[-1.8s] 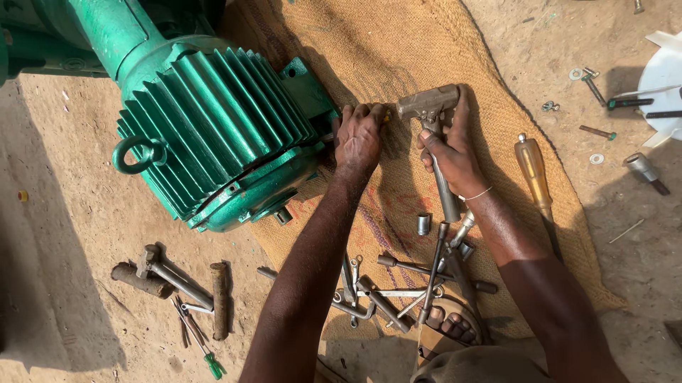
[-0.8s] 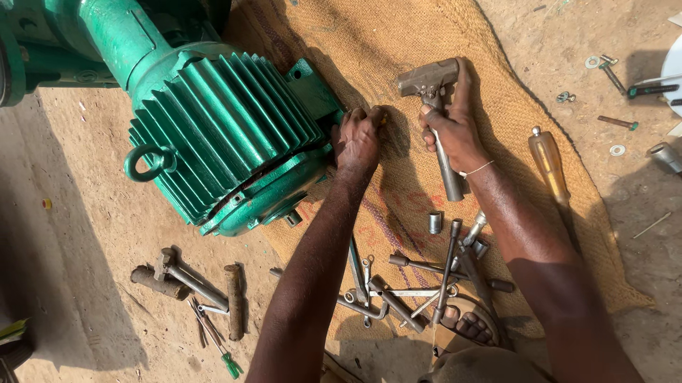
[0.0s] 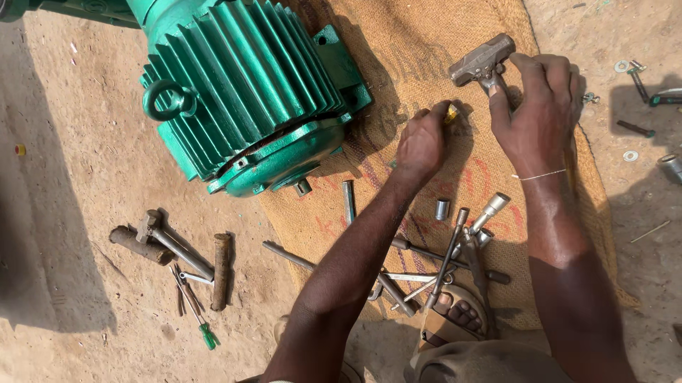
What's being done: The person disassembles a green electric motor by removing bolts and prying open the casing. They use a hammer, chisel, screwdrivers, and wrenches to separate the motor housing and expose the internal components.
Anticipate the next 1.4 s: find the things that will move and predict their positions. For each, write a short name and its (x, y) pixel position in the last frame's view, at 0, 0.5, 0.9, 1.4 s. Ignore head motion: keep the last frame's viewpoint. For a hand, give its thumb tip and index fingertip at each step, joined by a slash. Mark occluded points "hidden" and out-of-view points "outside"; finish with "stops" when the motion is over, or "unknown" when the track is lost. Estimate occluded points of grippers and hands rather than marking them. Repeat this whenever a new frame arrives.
short steel-handled hammer: (497, 94) (508, 101) (532, 136) (532, 136)
yellow chisel: (435, 128) (491, 147) stops
long dark-handled screwdriver: (478, 279) (478, 279) (482, 303) (644, 315)
left hand: (439, 135)/(448, 110) (357, 213)/(361, 193) (353, 291)/(353, 265) (423, 302)/(424, 281)
right hand: (493, 96)/(516, 63) (508, 140)/(507, 114) (482, 270)/(484, 252) (635, 270)/(656, 247)

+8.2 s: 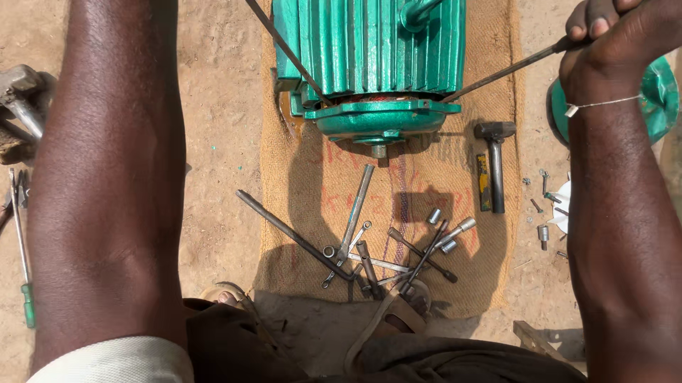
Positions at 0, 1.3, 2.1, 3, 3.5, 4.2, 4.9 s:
long dark-handled screwdriver: (556, 48) (571, 140) (474, 209) (479, 224) stops
right hand: outside/(613, 12) (562, 92)/(569, 98) (471, 187)/(474, 177) (440, 217)/(457, 194) (448, 212)/(463, 195) (471, 195)/(485, 184) (466, 185)/(492, 159)

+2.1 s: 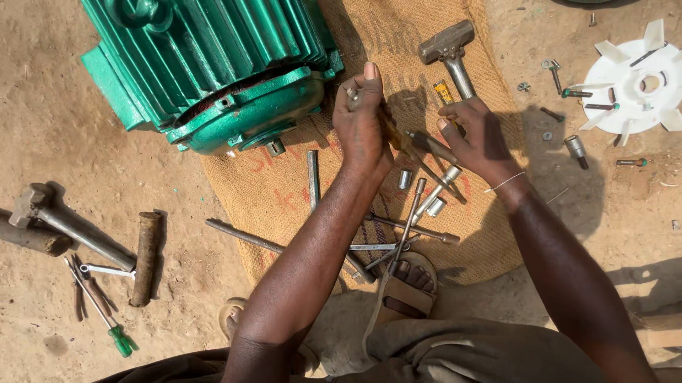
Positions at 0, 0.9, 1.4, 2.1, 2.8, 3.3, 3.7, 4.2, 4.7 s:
short steel-handled hammer: (458, 72) (458, 72) (458, 72) (459, 82) (459, 78) (496, 104) (482, 142) (418, 116) (374, 101)
yellow chisel: (447, 100) (447, 100) (447, 100) (447, 100) (447, 100) (395, 119) (360, 53) (343, 64) (339, 57)
long amber-handled screwdriver: (405, 147) (443, 122) stops
long dark-handled screwdriver: (448, 155) (468, 167) stops
left hand: (366, 75)/(370, 87) (336, 184)/(329, 175) (384, 203)/(382, 190) (390, 188)/(393, 170) (445, 147)/(436, 134) (408, 102)/(407, 94) (355, 66)/(359, 53) (338, 88)/(343, 64) (334, 81)/(331, 58)
right hand: (443, 126)/(445, 110) (427, 172)/(434, 138) (434, 162)/(445, 135) (460, 130)/(472, 110) (448, 121)/(468, 76) (448, 153)/(482, 116) (432, 149)/(452, 134) (394, 115)/(398, 108) (366, 91)/(372, 80)

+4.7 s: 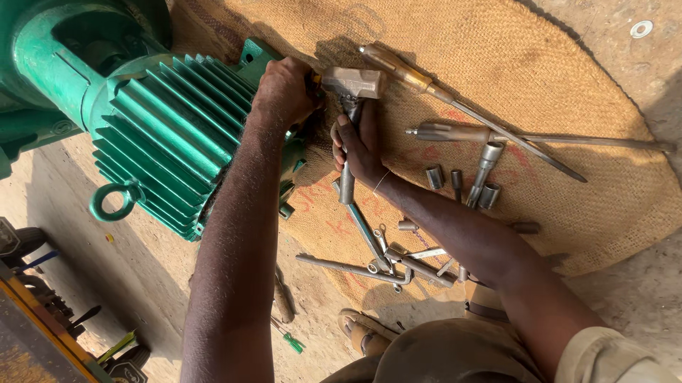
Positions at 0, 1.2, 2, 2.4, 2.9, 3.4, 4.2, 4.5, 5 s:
short steel-handled hammer: (350, 122) (343, 103) (396, 138) (413, 185) (211, 286) (138, 282) (168, 270) (156, 238) (184, 259)
yellow chisel: (314, 80) (314, 86) (117, 297) (170, 269) (229, 219) (227, 217) (224, 224) (224, 224) hidden
left hand: (325, 102)/(314, 80) (315, 111)/(306, 85) (118, 289)/(89, 276) (160, 275)/(152, 274) (219, 220)/(216, 221) (211, 217)/(209, 208) (204, 217)/(206, 205) (202, 217)/(203, 202) (201, 216)/(198, 207)
right hand: (342, 111)/(349, 90) (335, 95)/(336, 104) (374, 131)/(385, 120) (400, 172)/(404, 165) (252, 285)/(240, 268) (156, 292)/(112, 269) (197, 266)/(211, 272) (183, 239)/(200, 239) (198, 258)/(235, 272)

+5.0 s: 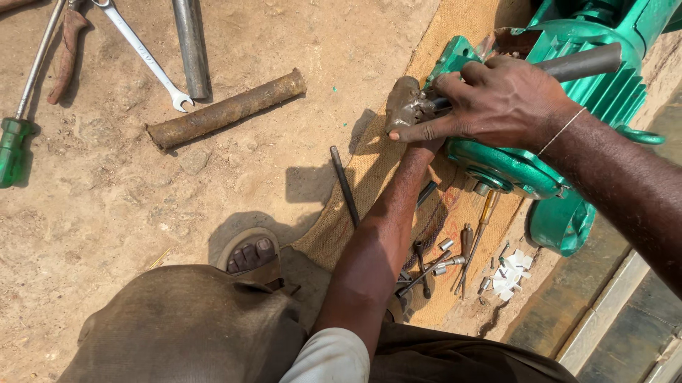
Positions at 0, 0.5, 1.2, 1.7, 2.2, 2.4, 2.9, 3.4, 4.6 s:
short steel-handled hammer: (480, 87) (501, 87) (506, 217) (454, 247) stops
yellow chisel: hidden hidden (418, 103) (390, 183) stops
small round green bearing cap: (489, 179) (489, 179) (489, 179) (489, 179) (473, 183) (468, 218) (500, 264) (510, 247) (520, 244)
green motor end cover: (503, 167) (503, 167) (503, 167) (503, 167) (503, 167) (503, 167) (503, 167) (503, 167) (530, 188)
left hand: (466, 76)/(458, 55) (461, 72)/(458, 54) (435, 94)/(432, 88) (463, 179)/(433, 151) (463, 173)/(446, 158) (462, 214)/(441, 191) (473, 288)/(473, 234) (452, 251)/(452, 222) (459, 109)/(443, 107)
right hand: (464, 99)/(400, 124) (460, 105)/(413, 95) (483, 220)/(474, 180) (450, 256)/(448, 238) (460, 241)/(459, 230) (467, 242)/(453, 230) (523, 273)/(493, 244) (535, 262)/(513, 243) (506, 171)/(510, 160)

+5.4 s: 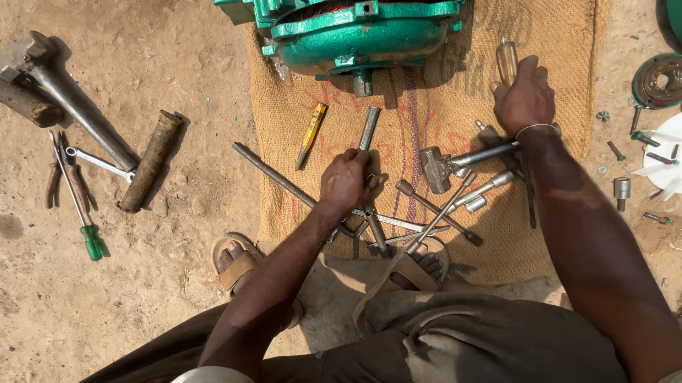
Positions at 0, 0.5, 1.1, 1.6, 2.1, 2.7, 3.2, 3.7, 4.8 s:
long amber-handled screwdriver: (518, 117) (575, 126) outside outside outside outside outside outside outside
long dark-handled screwdriver: (509, 162) (509, 162) (509, 162) (596, 93) outside outside outside outside outside
left hand: (379, 177)/(367, 159) (419, 227)/(420, 208) (481, 143)/(491, 131) (578, 129)/(592, 61) unknown

